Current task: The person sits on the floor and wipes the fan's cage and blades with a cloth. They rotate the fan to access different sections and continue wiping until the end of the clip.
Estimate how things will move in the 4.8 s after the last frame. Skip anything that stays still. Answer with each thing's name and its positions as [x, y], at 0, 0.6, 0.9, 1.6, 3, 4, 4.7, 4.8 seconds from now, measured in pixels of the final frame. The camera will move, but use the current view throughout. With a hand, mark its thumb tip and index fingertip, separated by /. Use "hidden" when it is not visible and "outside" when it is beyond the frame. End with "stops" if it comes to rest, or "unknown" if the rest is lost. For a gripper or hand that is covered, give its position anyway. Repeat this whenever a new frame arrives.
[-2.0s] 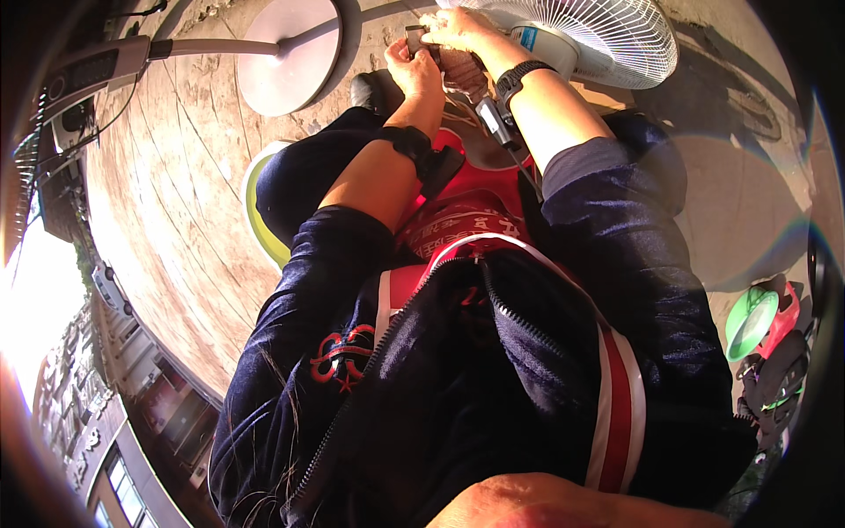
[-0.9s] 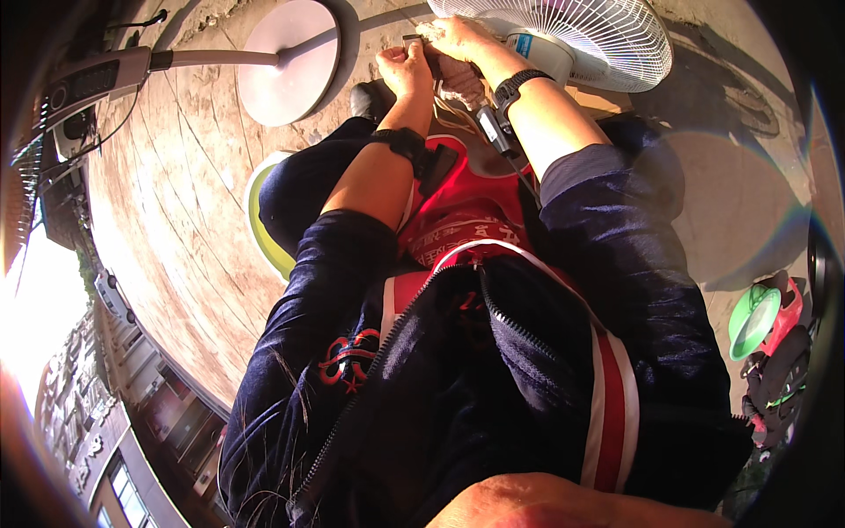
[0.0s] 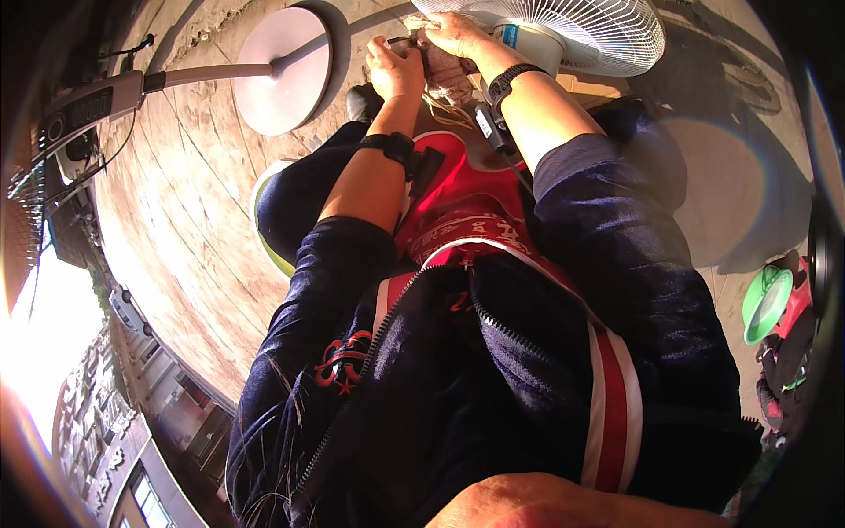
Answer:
white wall fan with wire cage: [544, 42] [539, 40] [538, 41] [540, 41] [542, 40] [544, 38] [516, 30] [510, 23]
beige cleaning cloth: [446, 71] [439, 65] [440, 67] [444, 67] [444, 66] [448, 66] [462, 46] [464, 42]
left hand: [411, 46]/[384, 42] [408, 53]/[380, 39] [410, 70]/[387, 53] [408, 62]/[390, 57] [412, 71]/[395, 59] [412, 66]/[397, 59] [426, 51]/[409, 49] [422, 50]/[407, 49]
right hand: [419, 32]/[421, 15] [412, 28]/[422, 14] [406, 31]/[414, 15] [407, 28]/[413, 5] [412, 25]/[416, 13] [411, 33]/[424, 13] [435, 28]/[428, 12] [439, 22]/[435, 5]

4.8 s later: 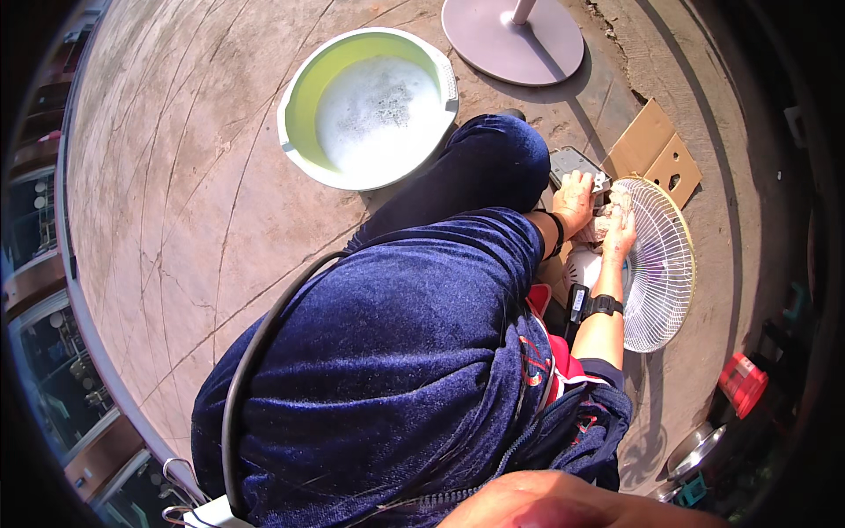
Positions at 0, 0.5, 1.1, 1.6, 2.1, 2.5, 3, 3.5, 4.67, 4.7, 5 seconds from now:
white wall fan with wire cage: [629, 264] [618, 277] [613, 276] [604, 269] [611, 269] [602, 268] [598, 266] [603, 264] [625, 261] stops
beige cleaning cloth: [601, 224] [607, 246] [636, 253] [642, 289] [631, 267] [616, 257] [616, 255] [616, 251] [592, 213] stops
left hand: [592, 197]/[590, 184] [594, 202]/[594, 187] [590, 200]/[588, 185] [575, 196]/[580, 174] [580, 203]/[579, 178] [584, 199]/[587, 166] [599, 187]/[586, 164] [582, 203]/[597, 161] [585, 200]/[611, 161] stops
right hand: [615, 207]/[624, 198] [641, 246]/[646, 240] [676, 271]/[680, 265] [679, 287]/[686, 279] [653, 264]/[659, 259] [643, 249]/[642, 248] [639, 249]/[639, 245] [641, 237]/[644, 235] [610, 190]/[617, 174] [612, 189]/[620, 173] [601, 198]/[602, 183]

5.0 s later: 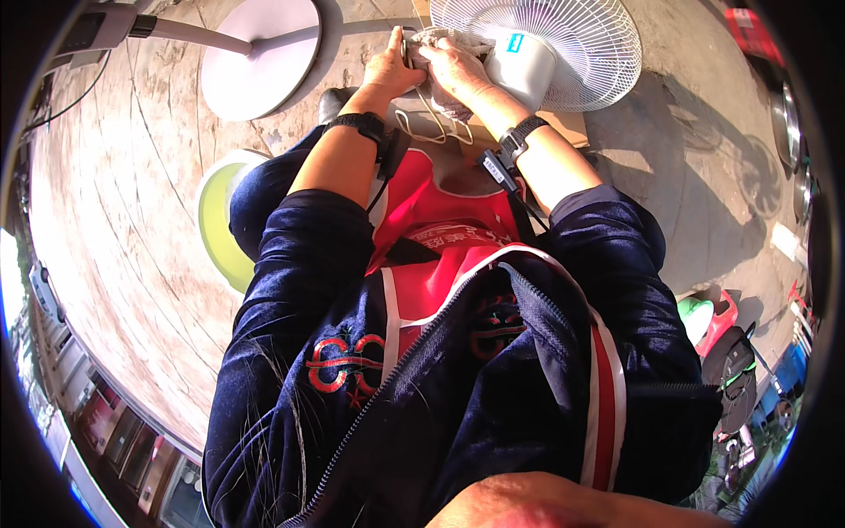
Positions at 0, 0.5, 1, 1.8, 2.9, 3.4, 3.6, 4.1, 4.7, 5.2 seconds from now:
beige cleaning cloth: [446, 73] [444, 77] [452, 90] [457, 92] [447, 100] [443, 90] [448, 102] [469, 131] [597, 85] [549, 81]
right hand: [432, 60]/[418, 50] [428, 44]/[412, 27] [439, 58]/[426, 50] [441, 85]/[431, 80] [428, 52]/[426, 46] [439, 48]/[434, 44] [432, 61]/[427, 52] [443, 112]/[445, 109] [660, 52]/[626, 35] [531, 34]/[529, 33]

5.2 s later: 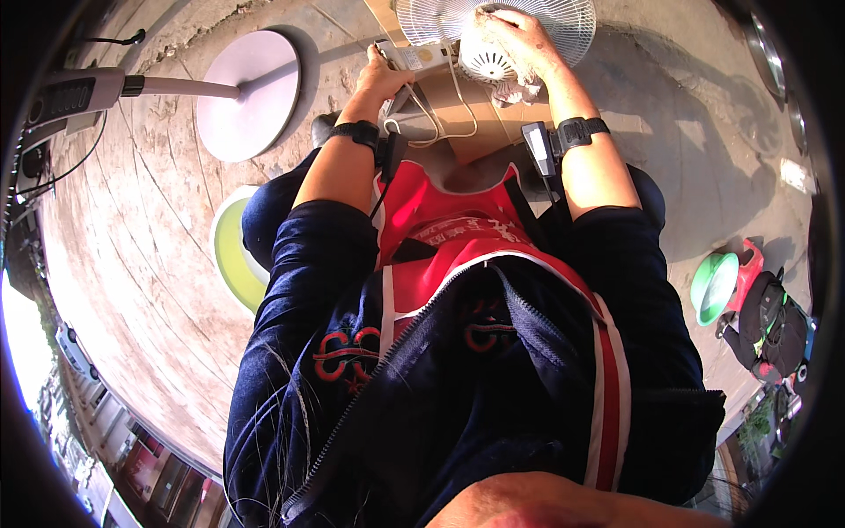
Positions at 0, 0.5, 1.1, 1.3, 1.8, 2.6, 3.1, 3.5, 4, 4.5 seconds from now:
white wall fan with wire cage: [483, 53] [484, 59] [487, 51] [492, 43] [494, 42] [462, 14] [422, 6] [418, 11] [419, 25] [421, 35]
beige cleaning cloth: [512, 63] [510, 69] [500, 75] [504, 76] [489, 71] [486, 68] [472, 75] [474, 83] [489, 68] [400, 45]
left hand: [409, 79]/[376, 51] [418, 85]/[365, 52] [466, 44]/[470, 50] [481, 47]/[479, 53] [465, 52]/[467, 44] [403, 56]/[398, 49] [403, 30]/[404, 30] [410, 38]/[360, 29] [418, 48]/[370, 45] [435, 55]/[380, 54]
right hand: [482, 23]/[483, 22] [484, 36]/[481, 33] [494, 61]/[484, 52] [499, 65]/[489, 49] [504, 48]/[514, 35] [489, 50]/[487, 44] [479, 63]/[474, 60] [468, 73]/[466, 76] [500, 55]/[490, 55] [401, 36]/[410, 35]

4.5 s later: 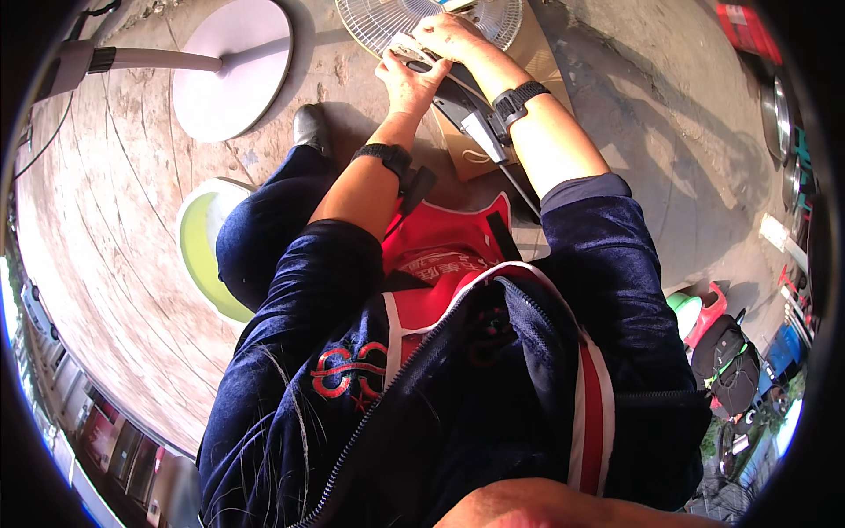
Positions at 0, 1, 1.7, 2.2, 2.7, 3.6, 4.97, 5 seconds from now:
white wall fan with wire cage: [438, 40] [435, 42] [437, 53] [432, 61] [432, 67] [438, 74] stops
beige cleaning cloth: [412, 45] [484, 48] [509, 45] [478, 67] [477, 63] [475, 73] [475, 63] [472, 65]
left hand: [450, 67]/[387, 51] [421, 65]/[415, 63] [462, 106]/[461, 95] [466, 105]/[459, 105] [467, 111]/[462, 112] [460, 114]/[451, 116] [468, 109]/[457, 114] [468, 109]/[458, 114]
right hand: [415, 36]/[425, 35] [496, 43]/[484, 39] [534, 40]/[532, 25] [479, 79]/[470, 64] [465, 87]/[463, 74] [477, 83]/[472, 83] [463, 89]/[460, 78] [459, 86]/[455, 79]

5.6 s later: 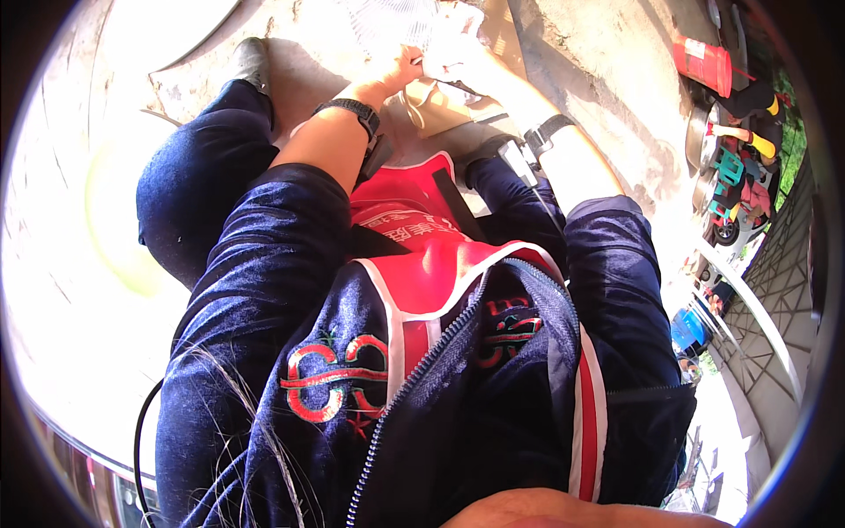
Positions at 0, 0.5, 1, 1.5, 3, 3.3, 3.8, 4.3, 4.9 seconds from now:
beige cleaning cloth: [452, 34] [454, 32] [463, 39] [464, 30] [471, 33] [454, 27] [454, 33] stops
left hand: [427, 69]/[422, 63] [423, 64]/[419, 60] [424, 70]/[414, 69] [437, 65]/[427, 61] [447, 67]/[435, 61] [460, 62]/[448, 62] [458, 61]/[442, 65] [453, 67]/[442, 67] [451, 69]/[431, 70]
right hand: [440, 64]/[434, 66] [435, 63]/[431, 53] [480, 43]/[470, 48] [458, 41]/[454, 35] [494, 31]/[478, 31] [446, 42]/[451, 31] [453, 37]/[460, 36] [447, 51]/[456, 57] [450, 53]/[461, 60]

